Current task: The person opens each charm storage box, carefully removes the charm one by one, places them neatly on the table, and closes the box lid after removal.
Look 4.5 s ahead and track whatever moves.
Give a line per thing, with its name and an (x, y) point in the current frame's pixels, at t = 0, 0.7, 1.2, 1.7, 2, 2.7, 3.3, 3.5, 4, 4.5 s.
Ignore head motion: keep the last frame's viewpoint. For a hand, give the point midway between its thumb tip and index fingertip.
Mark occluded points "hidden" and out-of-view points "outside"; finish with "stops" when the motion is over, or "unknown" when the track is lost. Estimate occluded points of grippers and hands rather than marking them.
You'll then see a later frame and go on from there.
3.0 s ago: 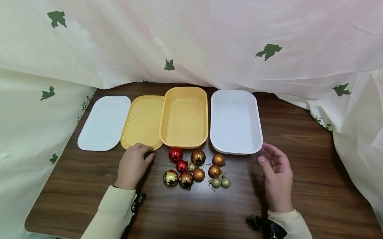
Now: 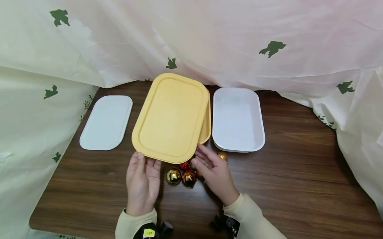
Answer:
yellow plastic lid: (171, 118) (180, 116) (182, 112) (182, 113) (183, 112) (187, 113) stops
left hand: (143, 150) (160, 149) (161, 139) (162, 136) (165, 136) (168, 138) (163, 140) (153, 141) (88, 141) (75, 144)
right hand: (198, 152) (208, 138) (209, 131) (209, 128) (210, 127) (211, 131) (211, 132) (211, 136) (232, 144) (266, 136)

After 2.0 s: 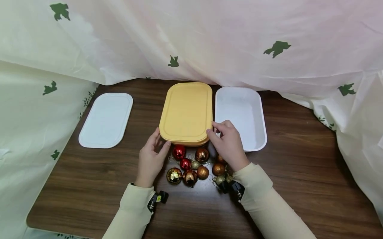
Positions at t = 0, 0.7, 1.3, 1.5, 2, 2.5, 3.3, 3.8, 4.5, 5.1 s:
white plastic lid: (106, 119) (106, 119) (106, 119) (106, 119) (106, 119) (106, 119) (107, 121) (110, 124) (111, 125) (119, 119)
left hand: (166, 135) (169, 137) (165, 139) (154, 140) (87, 139) (74, 142) (76, 147) (81, 146) (82, 145) (87, 144)
right hand: (212, 127) (213, 131) (213, 132) (214, 136) (235, 144) (268, 136) stops

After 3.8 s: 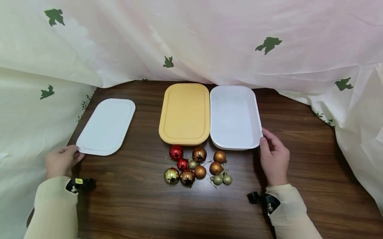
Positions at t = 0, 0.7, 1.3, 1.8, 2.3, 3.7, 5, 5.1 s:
white plastic lid: (107, 126) (107, 126) (113, 120) (127, 115) (154, 115) (203, 125) (232, 115) (231, 115)
left hand: (80, 148) (80, 148) (84, 146) (102, 146) (127, 144) (194, 151) (208, 128) (207, 128)
right hand: (267, 132) (267, 133) (267, 133) (268, 134) (268, 133) (212, 157) (255, 156) (253, 157)

